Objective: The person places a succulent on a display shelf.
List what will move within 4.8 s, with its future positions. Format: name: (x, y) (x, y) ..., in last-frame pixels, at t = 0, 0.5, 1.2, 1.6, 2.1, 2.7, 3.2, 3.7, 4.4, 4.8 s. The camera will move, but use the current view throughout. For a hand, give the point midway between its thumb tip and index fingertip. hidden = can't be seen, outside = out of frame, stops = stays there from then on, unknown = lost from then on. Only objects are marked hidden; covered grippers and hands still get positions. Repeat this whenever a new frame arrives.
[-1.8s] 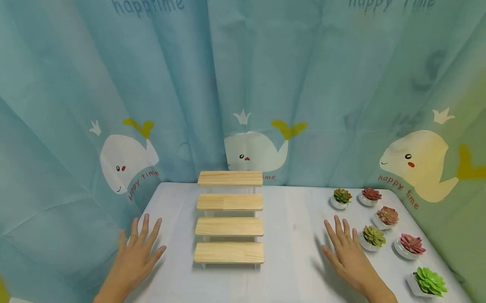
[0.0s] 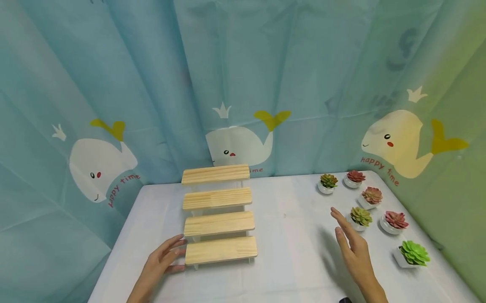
pale green succulent in round white pot: (359, 219) (359, 219) (359, 219) (359, 219) (359, 217) (354, 215) (335, 213) (307, 198) (272, 179) (251, 167)
left hand: (181, 241) (190, 248) stops
right hand: (334, 221) (356, 219) (369, 221) (368, 220) (364, 219) (356, 216) (337, 214) (309, 199) (274, 180) (251, 168)

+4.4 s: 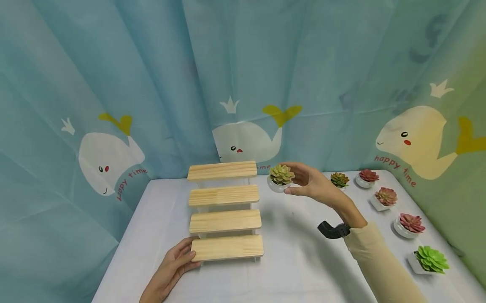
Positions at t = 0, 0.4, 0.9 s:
pale green succulent in round white pot: (280, 178) (258, 165) (228, 156)
right hand: (282, 178) (259, 166) (232, 156)

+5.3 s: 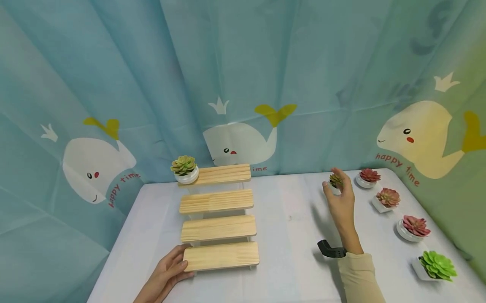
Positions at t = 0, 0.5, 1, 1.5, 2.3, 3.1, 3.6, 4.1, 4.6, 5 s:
red-tipped green succulent in round white pot: (336, 183) (336, 183) (338, 184) (338, 184) (333, 184) (312, 182) (297, 178) (279, 167) (269, 158) (256, 158)
right hand: (330, 176) (344, 182) (344, 188) (341, 189) (336, 189) (314, 186) (298, 182) (280, 171) (270, 163) (257, 164)

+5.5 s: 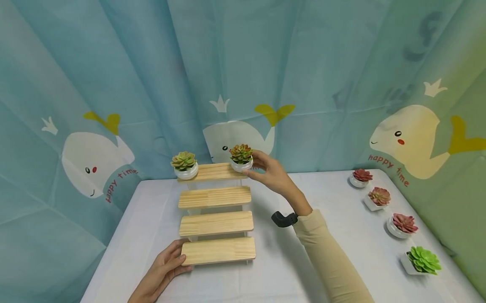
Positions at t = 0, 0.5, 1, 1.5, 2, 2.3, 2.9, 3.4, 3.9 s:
right hand: (243, 163) (238, 164) (238, 163) (248, 166) (274, 167) (286, 170) (309, 196) (355, 208) (406, 228)

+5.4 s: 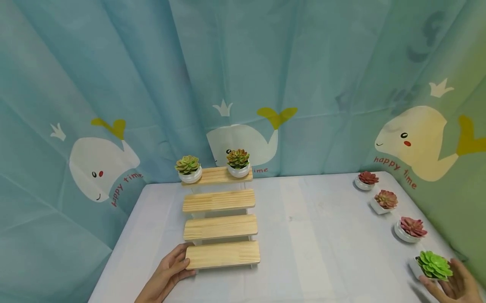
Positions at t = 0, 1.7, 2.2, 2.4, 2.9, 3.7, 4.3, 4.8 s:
bright green succulent in square white pot: (431, 267) hidden (358, 238) (347, 229) (318, 210) (267, 194) (227, 190) (206, 190)

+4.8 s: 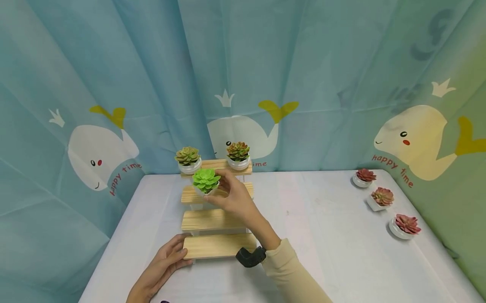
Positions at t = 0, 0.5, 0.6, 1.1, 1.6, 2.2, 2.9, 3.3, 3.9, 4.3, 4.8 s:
bright green succulent in square white pot: (206, 183) (192, 185) (190, 186) (188, 187) stops
right hand: (207, 186) (190, 188) (188, 188) (187, 190) (186, 190) (192, 194) (225, 198) (258, 193) (318, 186) (352, 188) (392, 201)

